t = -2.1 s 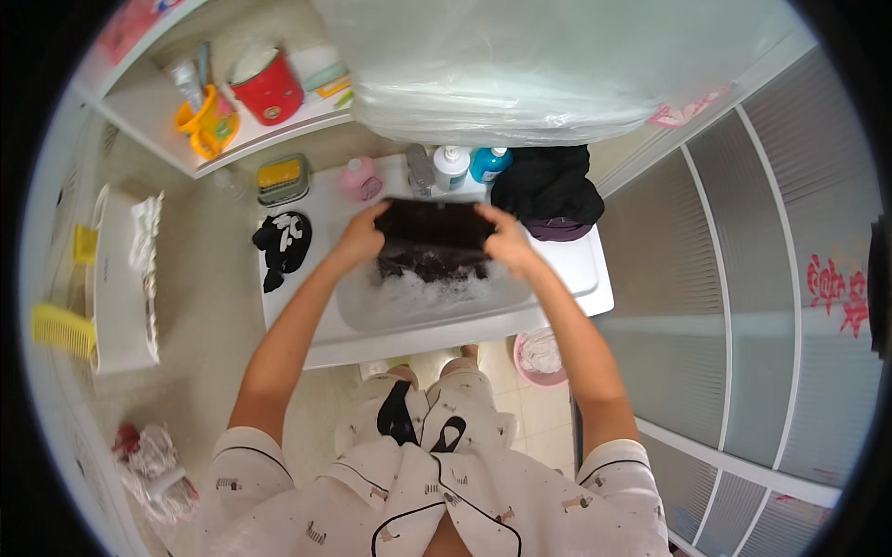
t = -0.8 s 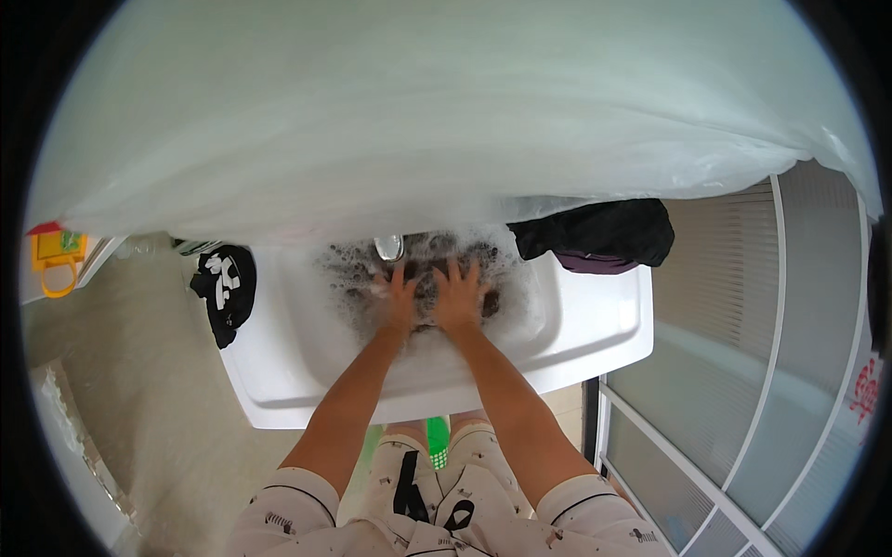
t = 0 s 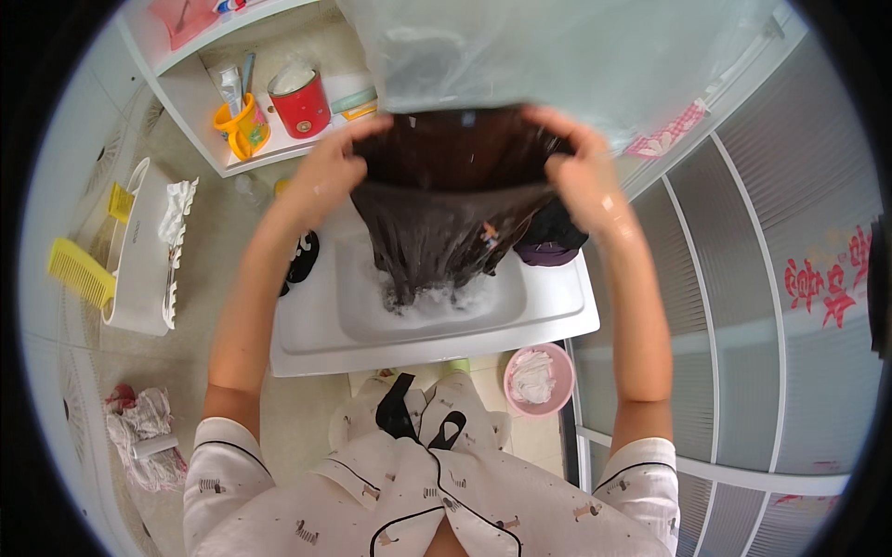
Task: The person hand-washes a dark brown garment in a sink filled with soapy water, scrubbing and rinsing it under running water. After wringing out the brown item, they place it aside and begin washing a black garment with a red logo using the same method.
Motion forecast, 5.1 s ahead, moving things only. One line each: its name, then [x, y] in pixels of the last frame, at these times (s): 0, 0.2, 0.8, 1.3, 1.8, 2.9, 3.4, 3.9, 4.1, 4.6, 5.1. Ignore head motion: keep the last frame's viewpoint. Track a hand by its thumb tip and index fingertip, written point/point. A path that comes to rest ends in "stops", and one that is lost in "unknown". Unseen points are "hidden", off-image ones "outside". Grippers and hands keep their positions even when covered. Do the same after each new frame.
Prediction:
dark brown garment: [452, 203] [464, 157] [417, 289] [428, 277] [442, 210] [415, 280] [414, 271] [408, 278] [412, 267] [414, 274] [403, 273]
left hand: [353, 178]/[390, 130] [328, 98]/[382, 36] [374, 308]/[373, 296] [414, 278]/[420, 284] [359, 209]/[364, 212] [432, 281]/[444, 291] [429, 277]/[436, 279] [417, 277]/[437, 294] [412, 260]/[438, 271] [422, 279]/[431, 281] [416, 268]/[426, 274]
right hand: [557, 170]/[525, 116] [623, 90]/[587, 25] [461, 312]/[457, 299] [478, 264]/[481, 260] [517, 183]/[519, 180] [443, 290]/[463, 280] [438, 281]/[449, 285] [443, 287]/[459, 286] [414, 288]/[426, 281] [433, 281]/[441, 288] [424, 283]/[439, 267]

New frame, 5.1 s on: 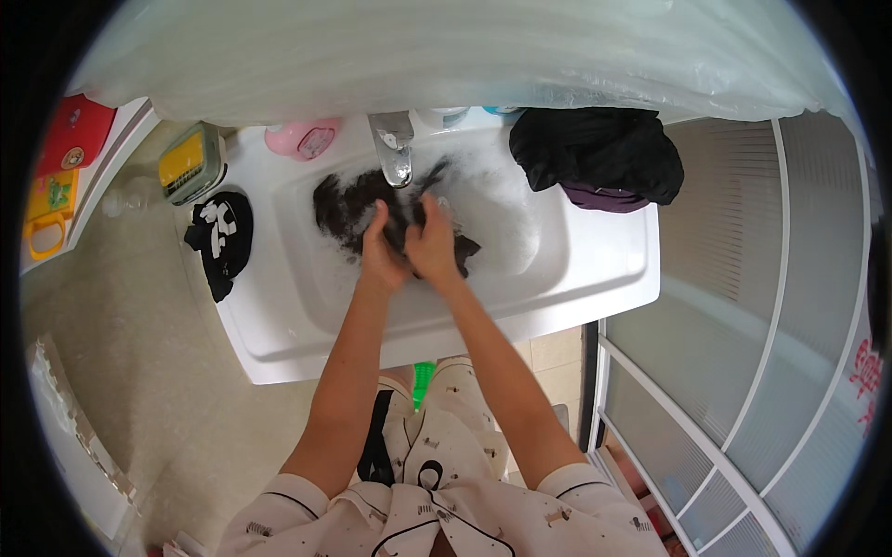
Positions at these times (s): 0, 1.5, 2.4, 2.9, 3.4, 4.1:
dark brown garment: [379, 213] [408, 246] [406, 245] [414, 250] [404, 242] [432, 249]
left hand: [397, 205]/[415, 204] [374, 233]/[388, 228] [387, 208]/[386, 198] [363, 179]/[383, 178] [370, 197]/[388, 196] [371, 201]/[390, 191]
right hand: [413, 224]/[433, 195] [420, 206]/[459, 189] [438, 258]/[449, 243] [393, 193]/[412, 178] [409, 191]/[432, 177] [368, 198]/[389, 191]

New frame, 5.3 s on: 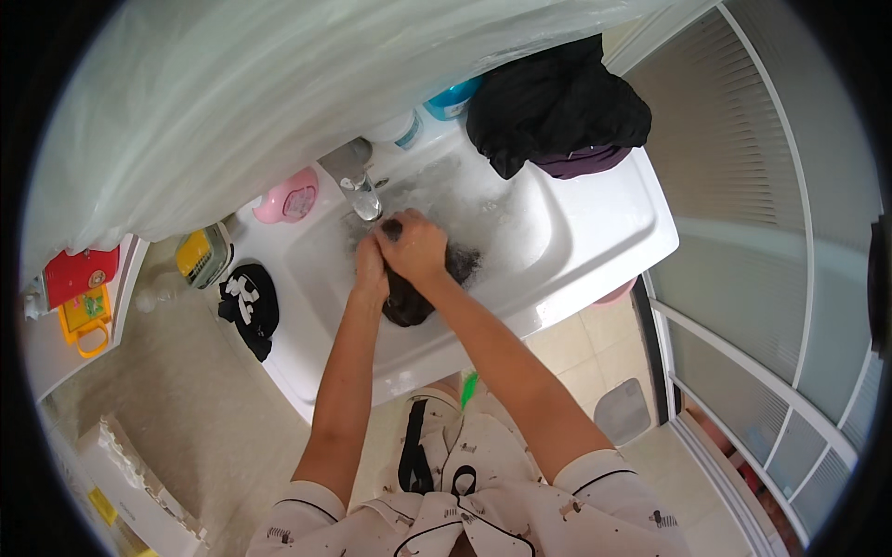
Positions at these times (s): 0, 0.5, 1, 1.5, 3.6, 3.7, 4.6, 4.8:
dark brown garment: [415, 278] [412, 251] [390, 259] [416, 244] [421, 248] [425, 247] [339, 303] [299, 369]
left hand: [376, 226]/[385, 219] [381, 246]/[399, 250] [364, 246]/[386, 235] [422, 291]/[393, 247] [423, 265]/[397, 246] [422, 266]/[397, 248] [267, 256]/[281, 223] [198, 340]/[172, 311]
right hand: [381, 229]/[398, 218] [420, 246]/[431, 216] [403, 245]/[421, 222] [437, 266]/[442, 217] [435, 261]/[453, 230] [435, 258]/[455, 229] [362, 320]/[347, 311] [428, 258]/[388, 331]

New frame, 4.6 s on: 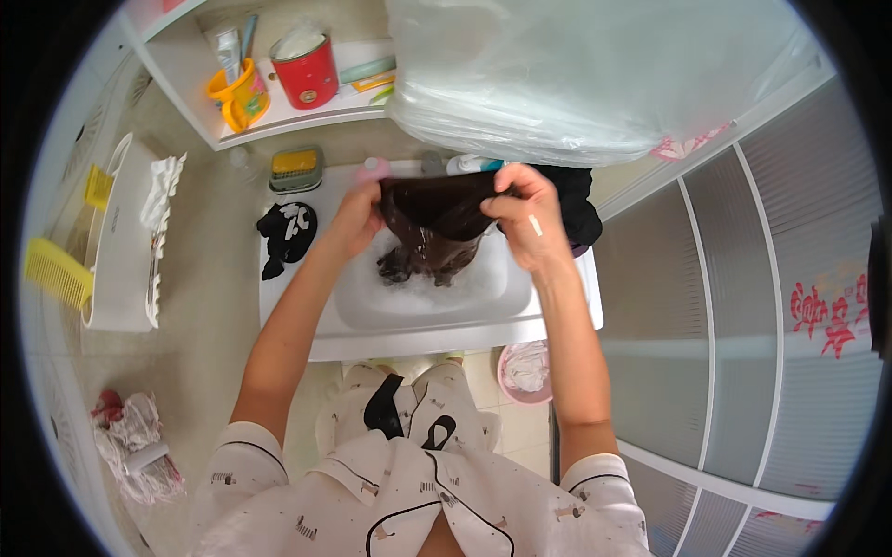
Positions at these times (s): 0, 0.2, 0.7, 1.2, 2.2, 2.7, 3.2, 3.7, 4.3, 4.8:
dark brown garment: [435, 223] [448, 207] [421, 273] [425, 270] [467, 177] [430, 278] [435, 272] [451, 204] [432, 226] [408, 277]
left hand: [382, 190]/[399, 181] [380, 172]/[386, 149] [390, 275]/[406, 252] [398, 279]/[405, 259] [323, 72]/[335, 58] [410, 288]/[418, 261] [424, 286]/[430, 267] [363, 156]/[377, 130] [348, 196]/[361, 177] [407, 298]/[402, 304]
right hand: [486, 205]/[498, 190] [535, 182]/[523, 189] [434, 303]/[442, 274] [445, 302]/[444, 281] [630, 96]/[616, 82] [439, 298]/[442, 264] [447, 295]/[447, 271] [568, 183]/[536, 138] [520, 217]/[504, 203] [465, 268]/[478, 264]

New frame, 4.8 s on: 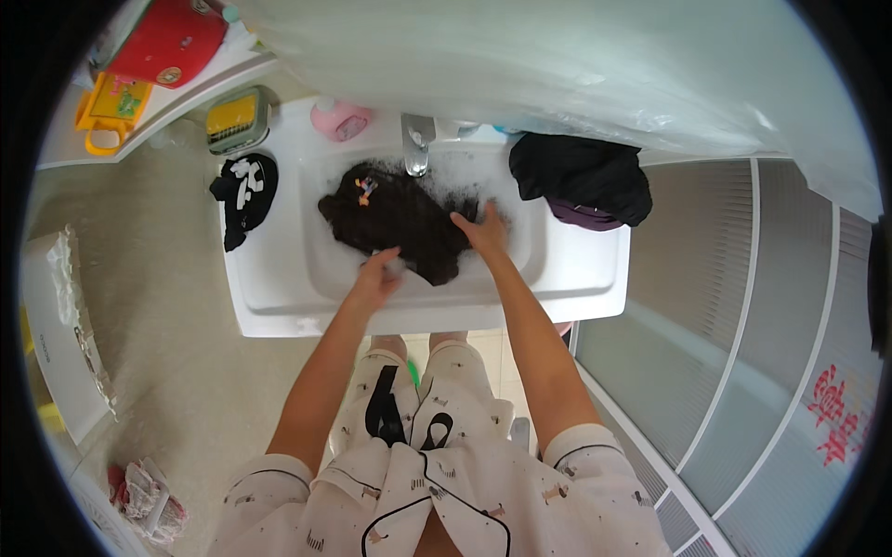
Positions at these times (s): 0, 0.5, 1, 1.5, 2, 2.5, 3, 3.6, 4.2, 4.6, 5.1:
dark brown garment: [396, 223] [431, 209] [407, 235] [395, 208] [403, 208] [388, 205] [400, 217] [391, 205] [377, 223] [376, 224] [383, 227]
left hand: [395, 250]/[390, 253] [367, 215]/[384, 213] [363, 246]/[370, 236] [399, 208]/[422, 219] [408, 224]/[420, 223] [372, 190]/[392, 188] [401, 220]/[412, 221] [381, 203]/[394, 203] [354, 185]/[372, 189] [359, 195]/[369, 196] [353, 172]/[369, 181]
right hand: [467, 212]/[484, 206] [504, 209]/[498, 198] [470, 258]/[490, 240] [413, 232]/[428, 217] [427, 215]/[434, 226] [374, 244]/[389, 227] [428, 209]/[448, 203] [383, 207]/[394, 225] [372, 221]/[392, 194] [368, 211]/[375, 217] [370, 210]/[388, 185]

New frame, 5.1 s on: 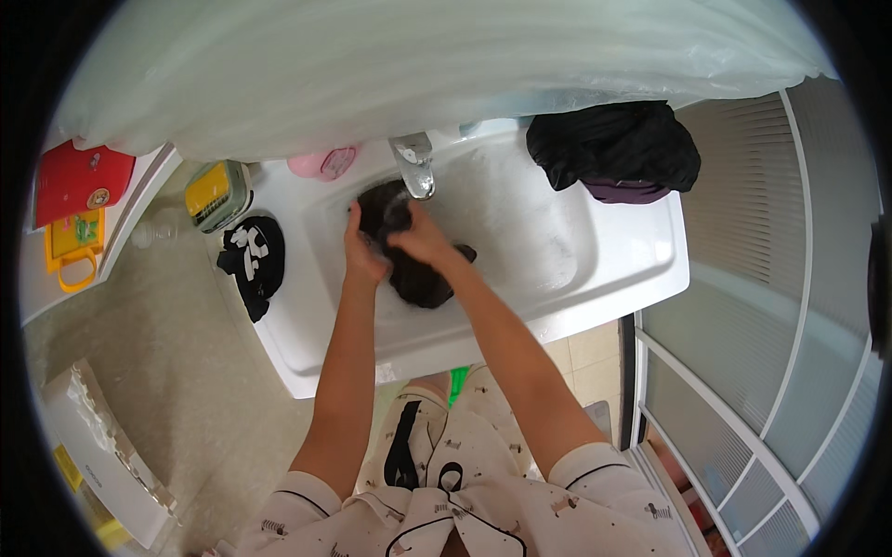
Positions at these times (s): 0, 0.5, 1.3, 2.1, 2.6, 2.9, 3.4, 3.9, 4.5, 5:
dark brown garment: [408, 251] [417, 266] [427, 271] [449, 245] [433, 230] [437, 240] [437, 238] [406, 264] [432, 244] [438, 229]
left hand: [357, 202]/[380, 205] [378, 225]/[394, 221] [384, 228]/[392, 223] [460, 279]/[432, 236] [418, 248]/[398, 226] [417, 269]/[397, 238] [413, 223]/[397, 214] [327, 286]/[321, 272] [379, 275]/[393, 254] [404, 249]/[399, 225]
right hand: [388, 238]/[402, 204] [393, 215]/[412, 210] [381, 248]/[392, 243] [465, 250]/[463, 210] [469, 239]/[460, 228] [487, 277]/[482, 258] [455, 241]/[466, 206] [508, 240]/[511, 223] [477, 272]/[472, 213] [461, 252]/[460, 225]

